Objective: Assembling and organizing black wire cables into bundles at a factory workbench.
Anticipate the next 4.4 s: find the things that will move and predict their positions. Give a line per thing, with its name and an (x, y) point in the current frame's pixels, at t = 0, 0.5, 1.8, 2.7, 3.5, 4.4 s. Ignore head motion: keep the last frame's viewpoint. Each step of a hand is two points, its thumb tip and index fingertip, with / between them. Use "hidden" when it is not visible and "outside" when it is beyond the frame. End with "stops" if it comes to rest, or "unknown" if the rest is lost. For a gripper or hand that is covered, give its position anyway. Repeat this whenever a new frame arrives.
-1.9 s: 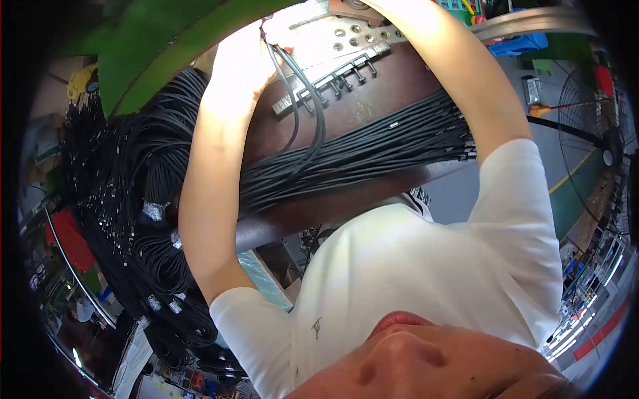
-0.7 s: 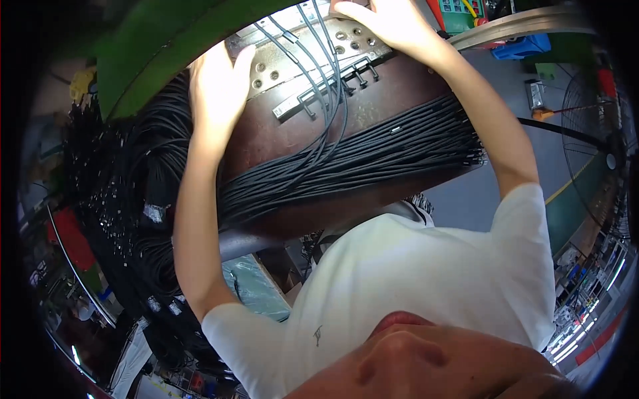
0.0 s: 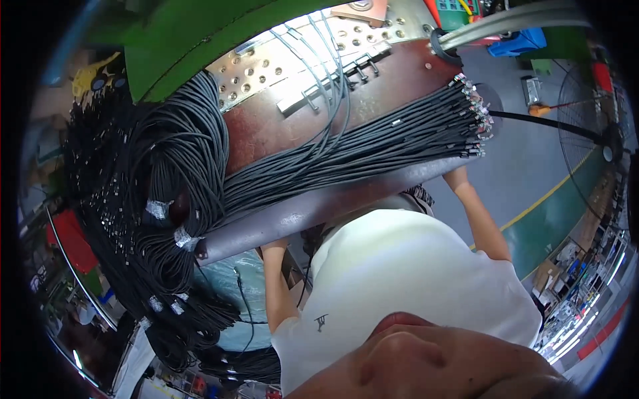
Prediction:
slotted metal fixture bar: (332, 77) (332, 77) (332, 77) (347, 75) (374, 115) (378, 119)
small bunch of black cables: hidden hidden hidden (363, 162) (354, 177) (373, 189)
left hand: (282, 221)/(277, 215) (282, 217)/(275, 209) (365, 159)/(340, 154) (361, 149)/(380, 153) (348, 162)/(375, 169) (367, 157)/(389, 169)
right hand: (438, 157)/(437, 141) (440, 158)/(440, 146) (490, 136)/(503, 124) (389, 77)/(388, 58) (355, 128)/(358, 121) (384, 122)/(375, 113)

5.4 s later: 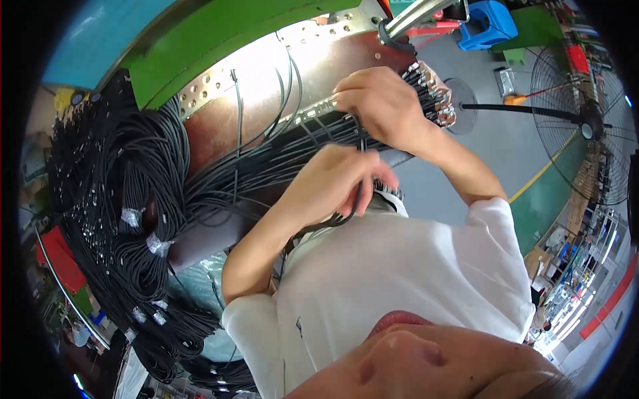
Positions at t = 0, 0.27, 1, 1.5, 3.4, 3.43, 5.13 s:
slotted metal fixture bar: (329, 106) (323, 109) (317, 109) (329, 111) hidden hidden hidden
small bunch of black cables: (351, 180) (354, 182) (352, 178) (356, 180) (289, 102) stops
left hand: (371, 157)/(385, 181) (311, 164)/(315, 160) (280, 28)/(284, 21) (254, 40)/(279, 37) (210, 34)/(226, 12) (210, 34)/(224, 12) (258, 226)/(250, 219)
right hand: (352, 104)/(347, 97) (362, 99)/(361, 92) (362, 94)/(356, 87) outside (257, 17)/(261, 13) (257, 16)/(261, 12) (406, 152)/(403, 140)

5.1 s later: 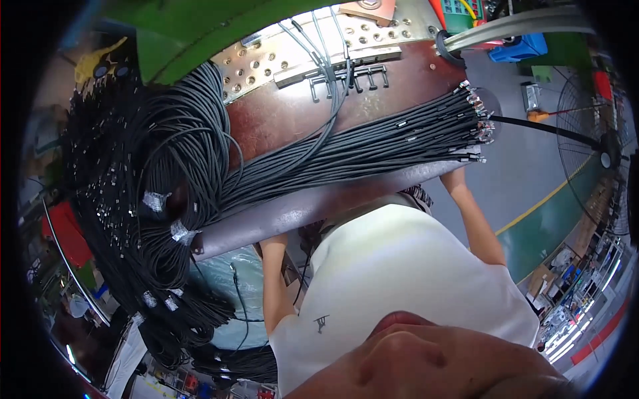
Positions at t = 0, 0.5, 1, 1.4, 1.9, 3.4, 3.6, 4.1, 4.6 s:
slotted metal fixture bar: (337, 65) (337, 65) (337, 65) (337, 65) (337, 65) (337, 65) (329, 73) (380, 106) (376, 107)
black plastic runner: (348, 79) (348, 79) (387, 79) hidden hidden hidden hidden hidden hidden
small bunch of black cables: (334, 100) (334, 100) (321, 122) stops
small bunch of black cables: hidden hidden hidden hidden hidden (349, 160) (363, 164) (372, 166) (358, 174)
left hand: (283, 220)/(276, 211) (294, 217)/(285, 205) (353, 185)/(343, 131) (294, 155)/(292, 141) (384, 177)/(367, 175) (357, 161)/(372, 152) (362, 159)/(377, 150) (373, 161)/(385, 157) (349, 161)/(367, 160)
right hand: (437, 158)/(435, 146) (437, 169)/(442, 156) (401, 81)/(407, 64) (474, 155)/(479, 149) (419, 164)/(423, 159) (380, 103)/(383, 85) (350, 76)/(357, 60) (382, 116)/(380, 107) (361, 124)/(356, 117)

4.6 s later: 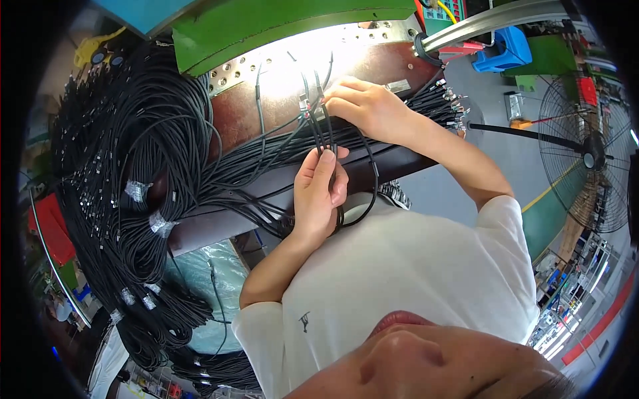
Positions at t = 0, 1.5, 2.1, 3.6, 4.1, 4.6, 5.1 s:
slotted metal fixture bar: hidden hidden hidden (275, 54) (292, 85) (297, 80) (297, 80)
slotted metal fixture bar: (354, 101) (356, 103) (363, 103) (355, 106) (355, 106) (283, 25) hidden
black plastic runner: hidden hidden hidden (275, 52) (297, 89) stops
small bunch of black cables: (295, 125) (295, 125) (295, 125) (186, 132) (101, 163) hidden hidden
small bunch of black cables: (334, 165) (368, 169) (384, 165) (382, 176) (382, 176) (302, 127) (295, 102)
left hand: (326, 151)/(344, 152) (369, 145)/(382, 167) (384, 158)/(390, 167) (166, 106)/(175, 130) (92, 176)/(101, 180) (303, 71)/(328, 84) (255, 11)/(267, 21)
right hand: (340, 118)/(334, 110) (380, 106)/(377, 97) (393, 105)/(391, 96) (315, 29)/(312, 27) (347, 77)/(343, 54) (308, 28)/(301, 21) (280, 11)/(281, 8)

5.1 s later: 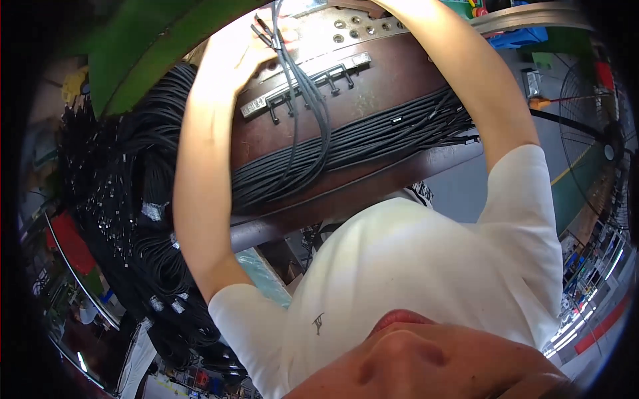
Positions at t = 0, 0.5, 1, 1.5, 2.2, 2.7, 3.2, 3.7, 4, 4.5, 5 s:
black plastic runner: (310, 92) (310, 92) (310, 92) (310, 92) (310, 92) (310, 92) (331, 51) hidden hidden hidden hidden
small bunch of black cables: (312, 105) (326, 99) (322, 105) (322, 105) (322, 105) (322, 105) (240, 85) (316, 134) stops
left hand: (255, 8)/(270, 17) (255, 18)/outside (253, 20)/(236, 7) (285, 222)/(277, 216) (278, 206)/(271, 193) (383, 208)/(391, 178) (285, 106)/(265, 71) (285, 158)/(282, 142) (283, 167)/(281, 154) (377, 132)/(372, 120) (450, 134)/(451, 134)
right hand: (284, 6)/(284, 1) (306, 5)/(309, 3) outside (448, 155)/(448, 140) (438, 145)/(437, 137) (423, 88)/(416, 59) (341, 52)/(353, 41) (492, 128)/(500, 117) (423, 147)/(424, 135) (426, 137)/(429, 130) (476, 93)/(439, 78)

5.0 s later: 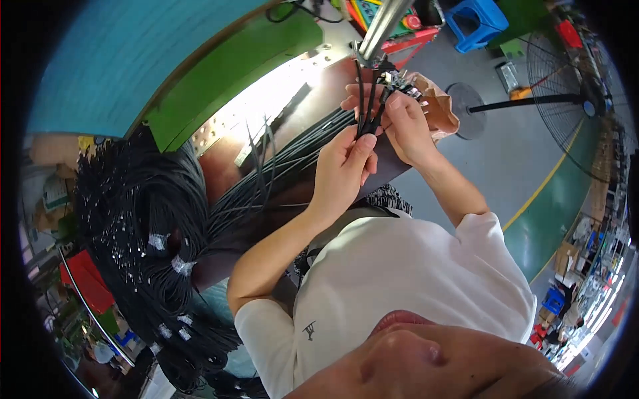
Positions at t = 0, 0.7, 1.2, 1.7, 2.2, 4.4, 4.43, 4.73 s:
slotted metal fixture bar: (272, 122) (272, 122) (306, 129) (301, 133) (296, 135) (304, 134) stops
small bunch of black cables: (365, 128) (297, 177) (303, 176) (309, 176) (318, 201) (333, 189) (334, 188) (336, 181)
left hand: (373, 137)/(381, 138) (294, 180)/(312, 175) (299, 174)/(317, 172) (307, 173)/(324, 173) (299, 185)/(317, 186) (312, 168)/(323, 184) (315, 166)/(326, 182) (319, 144)/(328, 166)
right hand: (384, 93)/(354, 92) (293, 167)/(288, 166) (325, 120)/(317, 110) (314, 148)/(299, 144) (310, 130)/(299, 124) (331, 122)/(323, 118) stops

